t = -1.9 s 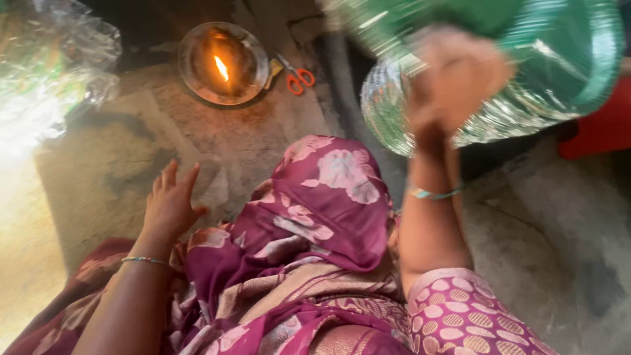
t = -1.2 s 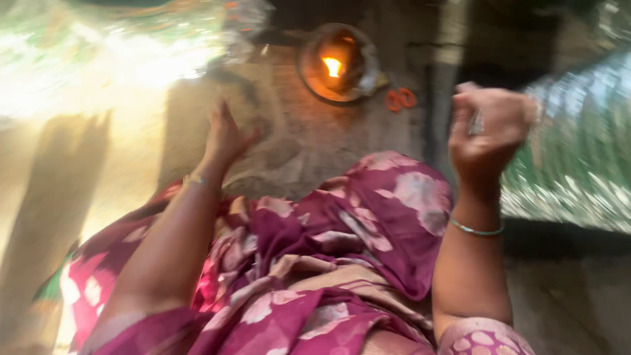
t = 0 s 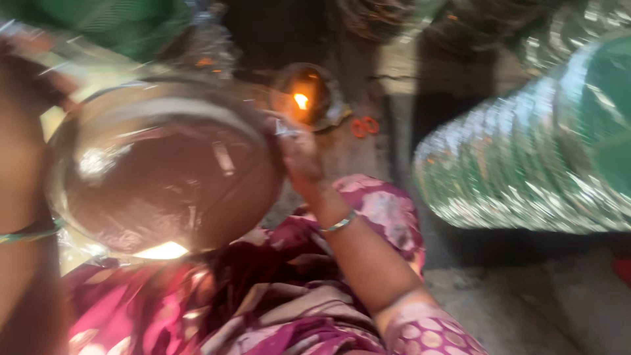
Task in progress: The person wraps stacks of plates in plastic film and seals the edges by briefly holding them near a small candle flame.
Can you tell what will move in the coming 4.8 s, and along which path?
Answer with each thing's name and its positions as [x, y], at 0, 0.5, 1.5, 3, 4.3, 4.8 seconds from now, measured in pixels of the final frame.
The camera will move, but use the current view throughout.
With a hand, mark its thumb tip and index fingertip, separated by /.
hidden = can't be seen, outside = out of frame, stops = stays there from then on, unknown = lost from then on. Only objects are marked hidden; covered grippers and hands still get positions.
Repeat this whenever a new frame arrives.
plastic-wrapped pack of green plates: [166, 168] [209, 170] [209, 156] [234, 159] [212, 184] [240, 158]
left hand: [104, 140]/[60, 130] [160, 211]/[127, 226] [156, 177]/[166, 178] [182, 93]/[180, 92] [90, 124]/[128, 132] [195, 180]/[173, 176]
right hand: [275, 124]/[264, 115] [262, 194]/[273, 182] [273, 158]/[275, 153] [288, 111]/[287, 108] [174, 140]/[178, 135] [303, 106]/[303, 107]

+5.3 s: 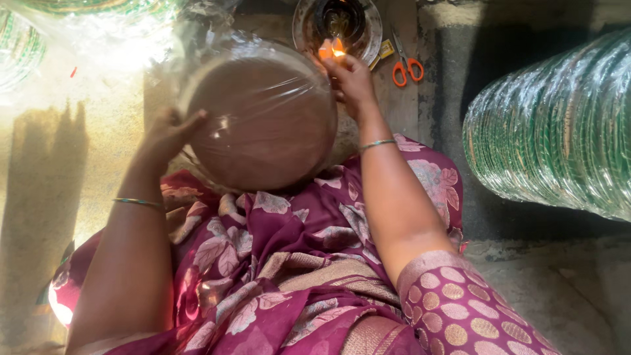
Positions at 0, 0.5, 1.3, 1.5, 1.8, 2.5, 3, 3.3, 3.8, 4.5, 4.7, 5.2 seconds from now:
plastic-wrapped pack of green plates: [259, 116] [227, 98] [249, 105] [249, 98] [256, 145] [252, 103] [283, 106] [252, 114] [262, 136] [265, 107] [255, 106] outside
left hand: [205, 117]/[195, 123] [190, 126]/[144, 91] [218, 182]/[217, 171] [206, 165]/[195, 162] [100, 102]/[78, 97] [157, 53]/[154, 62] [201, 68]/[202, 80] [149, 58]/[163, 63] [230, 66]/[228, 72] [210, 95]/[191, 92] [199, 102]/[174, 80] [217, 134]/[199, 106]
right hand: [328, 62]/[329, 66] [318, 77]/[315, 73] [323, 148]/[324, 149] [327, 134]/[327, 129] [385, 62]/[384, 63] [314, 55]/[313, 54] [338, 46]/[350, 45] [308, 79]/[306, 66] [262, 87]/[263, 83] [338, 59]/[338, 57] [326, 85]/[316, 73] [449, 111]/[482, 83]

